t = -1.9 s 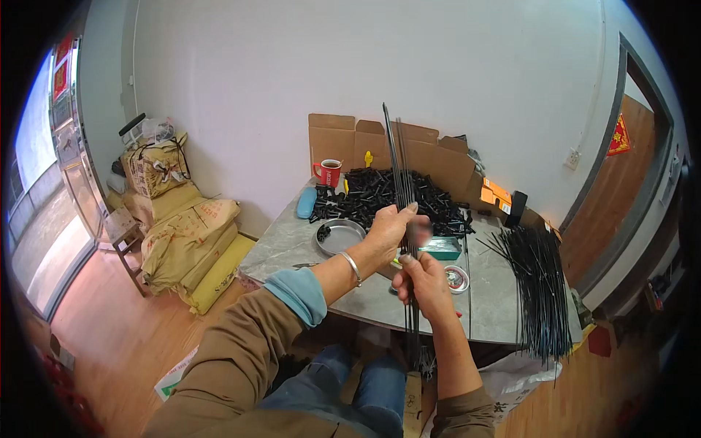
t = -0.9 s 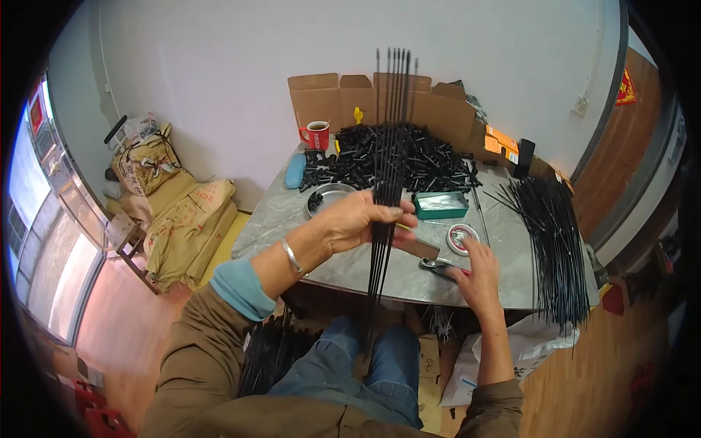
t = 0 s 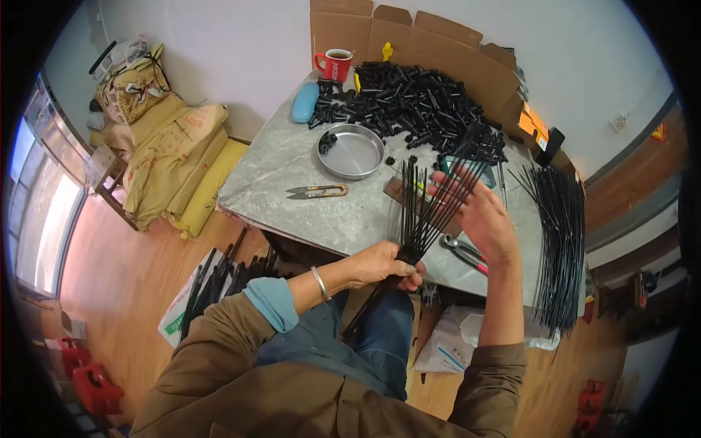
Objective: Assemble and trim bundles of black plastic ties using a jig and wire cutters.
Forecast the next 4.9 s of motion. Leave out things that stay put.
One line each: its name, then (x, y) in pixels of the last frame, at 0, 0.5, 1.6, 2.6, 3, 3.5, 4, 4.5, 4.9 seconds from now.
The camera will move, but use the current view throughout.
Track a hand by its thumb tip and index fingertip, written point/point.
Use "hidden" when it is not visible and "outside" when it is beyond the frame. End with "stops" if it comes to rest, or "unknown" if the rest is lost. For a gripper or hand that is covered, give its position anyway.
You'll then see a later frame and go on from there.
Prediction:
bundle of black ribs: (414, 246) (429, 249) (426, 236) (423, 232) (426, 237) (427, 239) (428, 242) stops
left hand: (413, 268)/(421, 268) (412, 283)/(430, 228) (440, 233)/(454, 225) (447, 225)/(460, 221) (446, 221)/(460, 221) (450, 226)/(461, 220) (451, 228)/(463, 222) stops
right hand: (468, 191)/(449, 171) (439, 227)/(427, 225) (408, 248)/(410, 216) (490, 170)/(485, 170) (478, 230)/(480, 221) stops

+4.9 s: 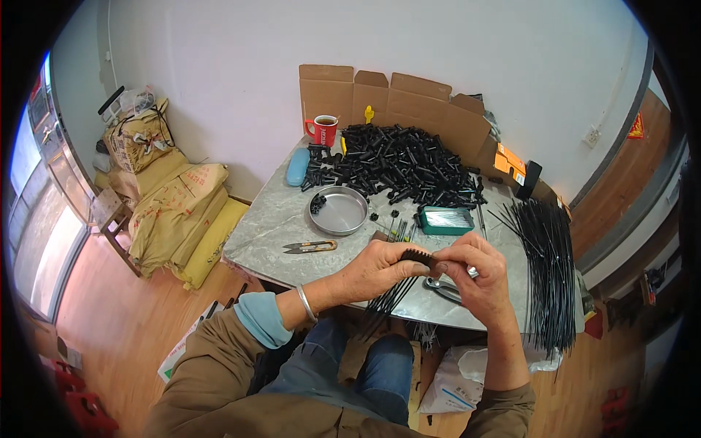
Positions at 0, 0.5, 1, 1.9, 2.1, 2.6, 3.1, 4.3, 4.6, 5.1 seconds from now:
bundle of black ribs: (401, 283) (407, 286) (395, 296) (399, 321) (399, 319) (401, 316) (400, 316) (385, 300) stops
yellow-green handled awl: (396, 235) (396, 235) (396, 235) (401, 244) (360, 252) (360, 252) (348, 246) (389, 194) stops
thin silver wire: (430, 257) (437, 258) hidden hidden hidden hidden hidden (394, 301) (386, 305) (387, 303)
left hand: (423, 267)/(434, 260) (426, 279)/(432, 277) (397, 320)/(407, 280) (396, 340)/(410, 293) (397, 339)/(410, 291) (400, 335)/(410, 286) (400, 337)/(408, 292) (385, 347)/(400, 297) (386, 346)/(397, 298) unknown
right hand: (445, 263)/(441, 255) (419, 262)/(426, 242) (429, 252)/(429, 247) (414, 221)/(418, 231) (434, 215)/(438, 217) (413, 238)/(412, 233) (358, 249)/(361, 242) (434, 259)/(430, 254) stops

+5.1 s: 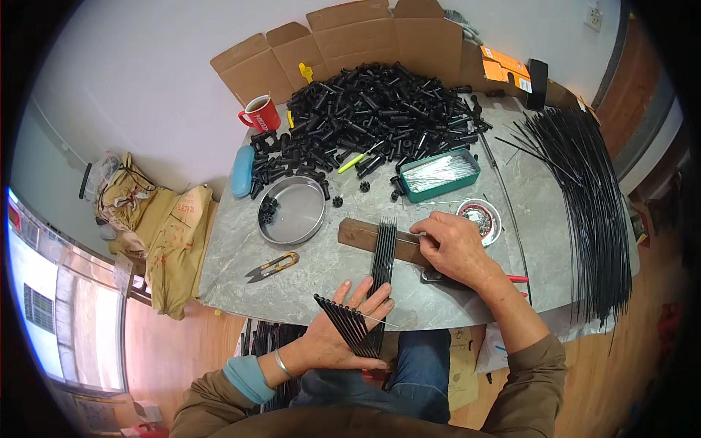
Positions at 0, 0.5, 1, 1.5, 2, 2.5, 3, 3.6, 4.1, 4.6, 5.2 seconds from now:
bundle of black ribs: (371, 307) (371, 307) (371, 307) (377, 304) (380, 301) (382, 307) (383, 313) stops
thin silver wire: (378, 312) (379, 309) (380, 306) (406, 303) (412, 293) (413, 302) (415, 311) (416, 316) (415, 316) (414, 315) (422, 314)
right hand: (428, 238)/(420, 231) (426, 233)/(420, 229) (412, 224)/(411, 222) (433, 229)/(432, 224) (421, 224)/(421, 215) (416, 227)/(418, 223) (436, 173)/(439, 171) (442, 240)/(435, 236) (441, 240)/(434, 236) (435, 236)/(429, 234) (419, 229)/(416, 227)

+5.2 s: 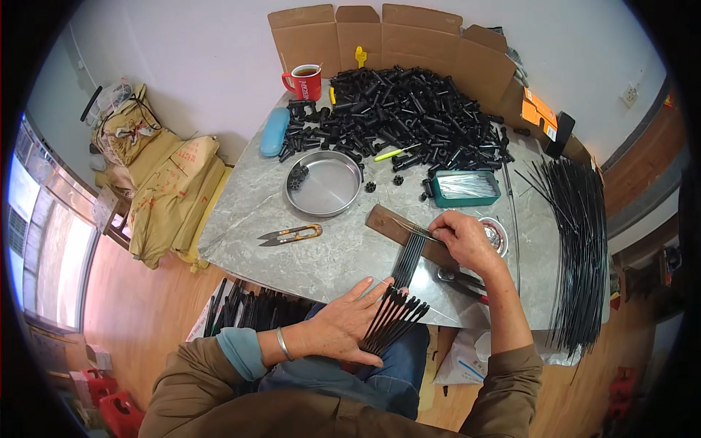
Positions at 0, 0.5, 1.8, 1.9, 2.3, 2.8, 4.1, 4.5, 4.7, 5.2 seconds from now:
bundle of black ribs: (395, 306) (396, 302) (354, 342) (353, 362) (373, 333) (373, 324) (374, 395) (371, 394) (381, 389) (384, 377)
thin silver wire: (416, 229) (419, 229) hidden hidden hidden hidden (401, 351) (402, 343) (405, 342) hidden
left hand: (383, 363)/(403, 307) (380, 361)/(403, 305) (331, 377)/(326, 358) (351, 375)/(351, 355) (368, 352)/(367, 358) (372, 353)/(380, 357) (406, 366)/(411, 351) (403, 359)/(414, 351) (401, 357)/(412, 351) (405, 319)/(412, 293)
right hand: (440, 232)/(437, 229) (448, 232)/(445, 226) (374, 358)/(377, 358) (367, 371)/(373, 368) (338, 413)/(337, 397) (346, 378)/(348, 368) (432, 354)/(432, 353) (426, 355)/(425, 355) (428, 357)/(425, 350) (386, 355)/(378, 345)

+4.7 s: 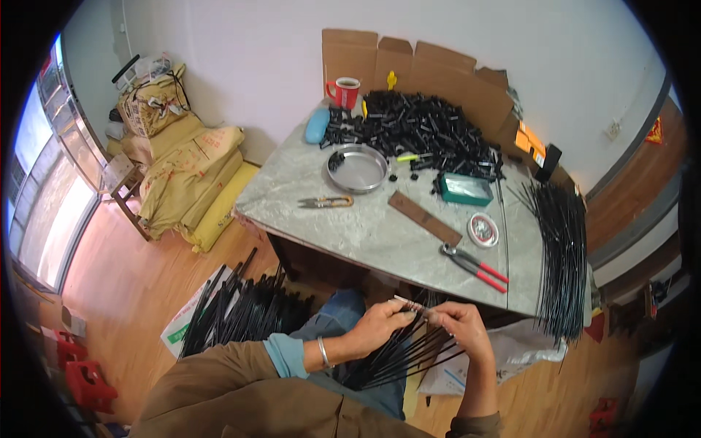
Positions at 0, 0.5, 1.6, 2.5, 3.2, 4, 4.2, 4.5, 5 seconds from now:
bundle of black ribs: (389, 350) (391, 343) (394, 334) (380, 347) (370, 343) stops
thin silver wire: (414, 304) hidden hidden (415, 301) (399, 293) stops
black plastic tubular runner: hidden hidden (436, 158) (374, 270) (365, 264) stops
left hand: (412, 315)/(420, 313) (417, 278)/(422, 260) (442, 166)/(435, 157) (393, 279)/(396, 278) (383, 274)/(386, 272) (386, 273)/(385, 269) (386, 272)/(385, 269) (387, 274)/(387, 271) (389, 276)/(388, 276)
right hand: (434, 319)/(430, 315) (394, 320)/(387, 312) (392, 318)/(382, 316) (393, 315)/(383, 309) (383, 308)/(375, 311) (384, 310)/(375, 313) (383, 308)/(375, 311) stops

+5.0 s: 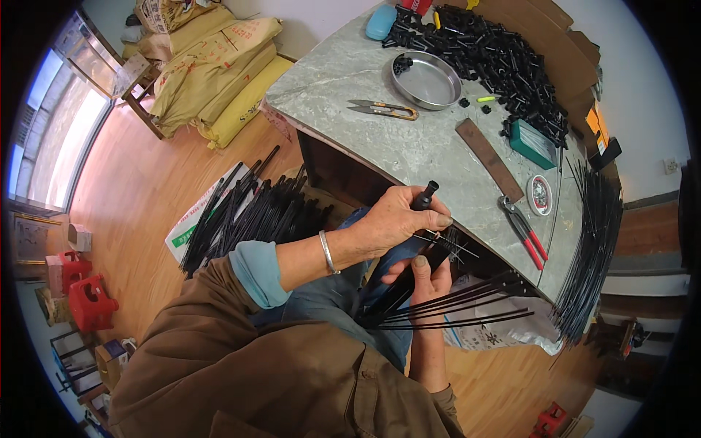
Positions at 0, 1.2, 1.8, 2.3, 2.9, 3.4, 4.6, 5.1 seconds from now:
thin silver wire: (451, 243) (456, 251) (439, 251) (436, 240) (426, 243) (449, 250) stops
black plastic tubular runner: (425, 197) (431, 203) (399, 220) (400, 222) (405, 229) (410, 197) (448, 212) (447, 220)
left hand: (447, 221)/(442, 218) (452, 218)/(444, 230) (424, 240)/(421, 228) (422, 243)/(424, 232) (424, 250)/(428, 240) (439, 200)/(438, 214) (473, 229)/(447, 225) (480, 211)/(442, 234)
right hand: (420, 252)/(417, 248) (422, 258)/(418, 253) (420, 259)/(419, 250) (415, 254)/(401, 257) (410, 258)/(395, 261) (424, 257)/(437, 240) (427, 247)/(422, 245) (429, 250)/(423, 248)

